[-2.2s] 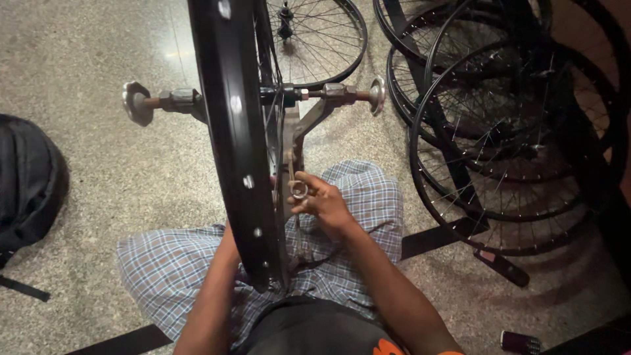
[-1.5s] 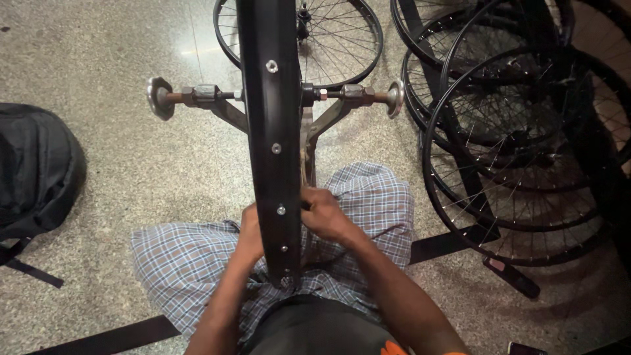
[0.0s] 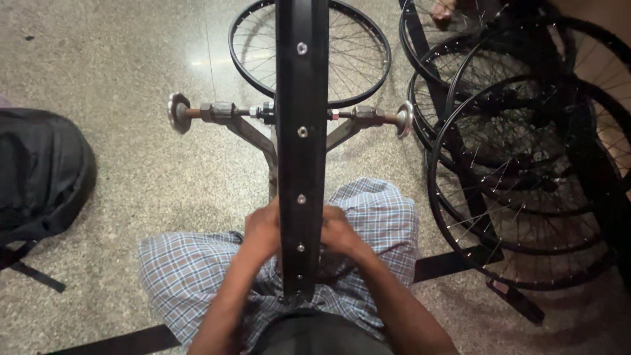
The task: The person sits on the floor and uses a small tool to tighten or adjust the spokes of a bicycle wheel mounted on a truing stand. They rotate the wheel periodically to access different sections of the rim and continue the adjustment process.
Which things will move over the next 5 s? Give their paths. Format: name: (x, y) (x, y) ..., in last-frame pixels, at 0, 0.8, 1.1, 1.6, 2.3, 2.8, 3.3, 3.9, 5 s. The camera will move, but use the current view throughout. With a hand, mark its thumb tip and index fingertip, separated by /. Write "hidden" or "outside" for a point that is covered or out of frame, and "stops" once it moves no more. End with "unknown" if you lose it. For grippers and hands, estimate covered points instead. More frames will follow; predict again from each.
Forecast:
black spoked bicycle wheel: (302, 138) (297, 136) (287, 136) (284, 140) (283, 141) (280, 142) stops
small round metal spoke wrench: hidden (343, 183) (336, 183) (329, 187) (329, 188) (329, 201) (322, 213) (319, 228) (311, 237)
left hand: (290, 212)/(286, 191) (266, 236)/(280, 246) (271, 195)/(273, 195) (273, 191)/(278, 194) stops
right hand: (303, 224)/(299, 218) (345, 183)/(343, 172) (339, 183)/(339, 173) (334, 187)/(331, 178) (333, 187)/(332, 179) (334, 200)/(331, 190) (328, 216)/(325, 203) (321, 229)/(316, 217) (310, 249)/(303, 241)

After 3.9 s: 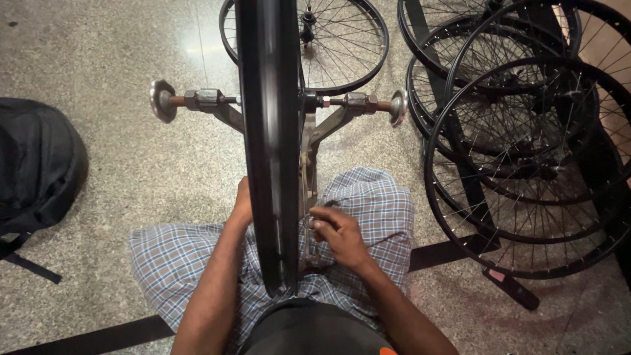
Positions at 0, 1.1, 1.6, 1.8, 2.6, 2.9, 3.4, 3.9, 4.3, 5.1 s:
small round metal spoke wrench: (314, 223) (306, 232) (302, 235) (303, 236) (302, 255) (301, 265) (301, 224) hidden hidden (308, 207)
left hand: (269, 180)/(272, 185) (269, 180)/(273, 187) (272, 182)/(273, 187) (272, 181)/(273, 187) (273, 183)/(274, 182) (273, 180)/(275, 176) (268, 181)/(273, 179) (287, 198)/(282, 188) (288, 198)/(284, 190) (299, 214)/(300, 200)
right hand: (317, 224)/(312, 212) (305, 244)/(298, 236) (295, 256)/(295, 243) (292, 253)/(290, 240) (295, 282)/(291, 266) (287, 297)/(288, 280) (299, 247)/(292, 230) (300, 193)/(299, 180) (297, 187)/(299, 177) (309, 202)/(304, 192)

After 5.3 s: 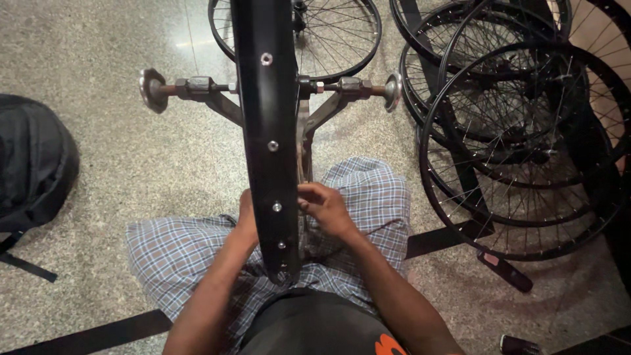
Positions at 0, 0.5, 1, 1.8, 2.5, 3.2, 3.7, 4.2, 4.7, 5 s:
black spoked bicycle wheel: (271, 128) (271, 129) (266, 129) (277, 129) (269, 131) (287, 129) (268, 130) (270, 132) (278, 127) (274, 123)
small round metal spoke wrench: (302, 200) (306, 185) (298, 195) (308, 197) (313, 197) hidden hidden hidden hidden hidden
left hand: (302, 204)/(293, 197) (292, 192)/(293, 182) (285, 201)/(287, 190) (298, 201)/(294, 189) (282, 214)/(282, 208) (289, 216)/(295, 215) (301, 222)/(299, 214) (296, 236)/(293, 230) (276, 178)/(273, 170) (236, 158)/(228, 92)
right hand: (300, 204)/(296, 190) (307, 188)/(308, 175) (288, 196)/(290, 191) (295, 206)/(287, 190) (312, 199)/(310, 187) (295, 217)/(296, 203) (297, 233)/(287, 214) (305, 242)/(303, 242) (293, 193)/(293, 182) (301, 173)/(300, 166)

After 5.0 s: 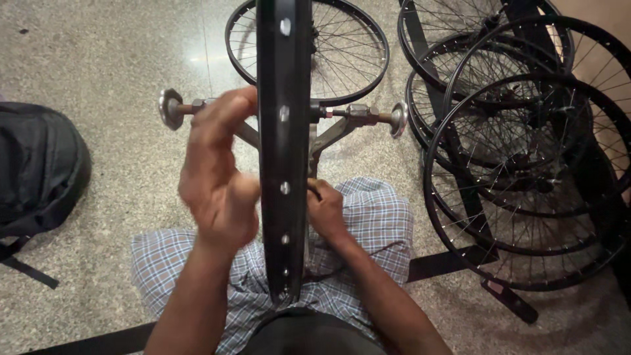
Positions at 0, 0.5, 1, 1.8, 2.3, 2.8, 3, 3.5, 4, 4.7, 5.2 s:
small round metal spoke wrench: hidden (335, 189) (324, 193) (324, 194) (325, 194) (328, 206) (324, 216) (316, 234) (308, 243) (302, 231) (314, 269)
left hand: (253, 178)/(247, 115) (264, 211)/(275, 211) (271, 187)/(271, 193) (273, 184)/(274, 192) (273, 185)/(275, 190) (274, 184)/(275, 189) (274, 183)/(277, 187) (276, 184)/(276, 182) (272, 178)/(278, 180) (273, 179)/(278, 180) (272, 175)/(281, 170)
right hand: (306, 187)/(305, 181) (337, 192)/(338, 178) (330, 194)/(328, 182) (329, 194)/(327, 183) (330, 194)/(329, 183) (334, 209)/(332, 197) (330, 216)/(327, 202) (323, 237)/(319, 223) (308, 256)/(302, 249) (300, 249)/(295, 236) (306, 307)/(312, 285)

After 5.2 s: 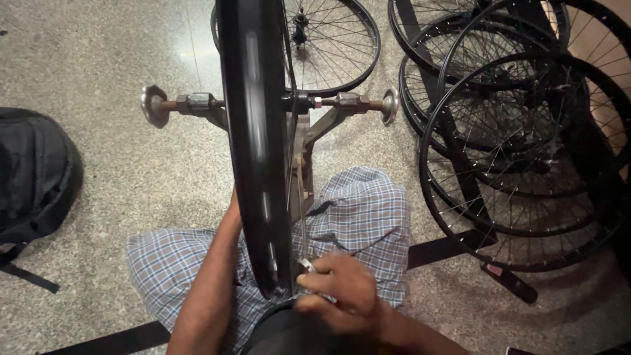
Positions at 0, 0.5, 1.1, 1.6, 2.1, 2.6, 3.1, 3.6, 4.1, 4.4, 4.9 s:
black spoked bicycle wheel: (258, 138) (258, 137) (255, 147) (268, 140) (272, 141) (268, 140) (270, 140) (269, 139) (267, 140) (267, 141) (257, 139)
small round metal spoke wrench: (306, 265) (296, 266) (300, 236) (305, 232) (306, 230) (306, 233) (303, 235) (303, 236) (301, 264) (299, 243) (304, 219)
left hand: (264, 169)/(273, 163) (271, 177)/(278, 173) (264, 175)/(275, 170) (270, 178)/(269, 178) (272, 177)/(269, 184) (271, 178)/(271, 179) (270, 175)/(270, 180) (271, 179)/(271, 181) (275, 177)/(272, 175) (272, 178)/(273, 175) (275, 202)/(278, 194)
right hand: (299, 304)/(304, 281) (280, 300)/(290, 284) (298, 245)/(298, 237) (299, 247)/(299, 235) (300, 247)/(299, 234) (300, 248)/(301, 234) (296, 254)/(296, 245) (293, 260)/(289, 248) (291, 288)/(289, 279) (296, 264)/(293, 256) (303, 220)/(299, 208)

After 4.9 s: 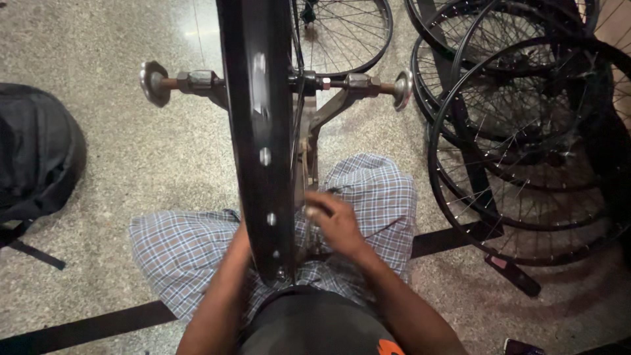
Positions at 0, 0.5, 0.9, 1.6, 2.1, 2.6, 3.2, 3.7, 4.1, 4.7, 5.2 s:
black spoked bicycle wheel: (263, 128) (270, 129) (278, 126) (277, 125) (279, 125) (290, 126) (262, 125) (263, 126) (265, 124) (266, 130) (265, 129)
small round metal spoke wrench: (310, 210) (305, 201) hidden hidden hidden hidden (296, 194) (298, 195) (300, 195) (315, 171) (301, 195)
left hand: (280, 193)/(283, 185) (295, 212)/(295, 202) (294, 214)/(300, 201) (295, 212)/(296, 200) (296, 202)/(292, 186) (296, 180)/(290, 151) (289, 203)/(286, 195) (294, 209)/(294, 206) (282, 180)/(288, 185) (301, 232)/(290, 225) (289, 208)/(293, 200)
right hand: (309, 211)/(304, 199) (298, 203)/(296, 194) (305, 207)/(299, 204) (302, 215)/(297, 201) (299, 212)/(295, 197) (303, 199)/(297, 193) (293, 197)/(293, 186) (296, 215)/(293, 196) (297, 201)/(296, 189) (318, 174)/(316, 159) (298, 200)/(297, 186)

